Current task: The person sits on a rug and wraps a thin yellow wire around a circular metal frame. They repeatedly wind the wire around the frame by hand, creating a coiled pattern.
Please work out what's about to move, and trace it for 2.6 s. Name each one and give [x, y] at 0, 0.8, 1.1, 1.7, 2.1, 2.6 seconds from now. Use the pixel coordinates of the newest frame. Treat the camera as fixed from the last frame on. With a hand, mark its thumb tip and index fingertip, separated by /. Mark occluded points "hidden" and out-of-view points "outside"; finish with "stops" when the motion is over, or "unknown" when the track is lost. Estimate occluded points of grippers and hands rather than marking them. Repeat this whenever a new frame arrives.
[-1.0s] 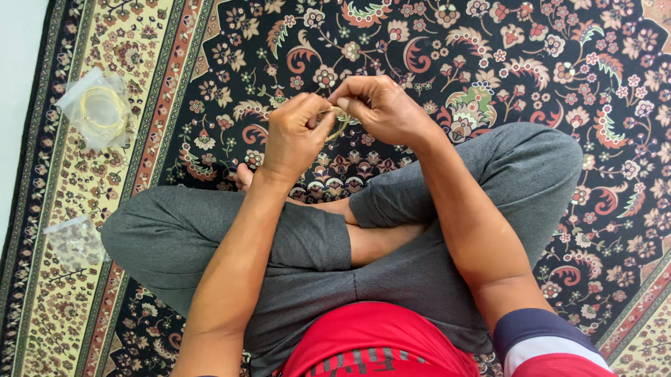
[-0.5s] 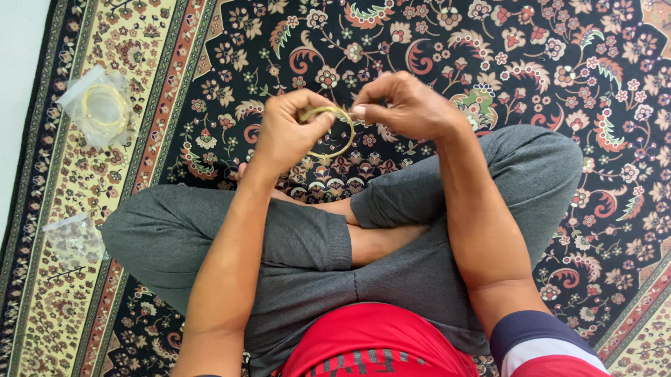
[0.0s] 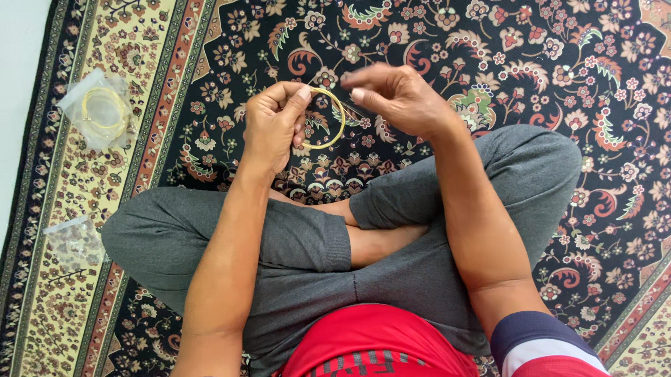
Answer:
coiled yellow wire ring: [317, 118] [351, 116] [363, 99] [377, 98] [389, 108] [392, 101]
left hand: [308, 92]/[314, 95] [335, 118]/[334, 101] [270, 78]/[267, 70] [233, 116]/[242, 115] [56, 173]/[58, 163] [78, 232]/[49, 245]
right hand: [354, 93]/[342, 85] [350, 101]/[343, 96] [368, 83]/[356, 87] [391, 85]/[383, 87] [399, 91]/[393, 95] [401, 84]/[395, 85]

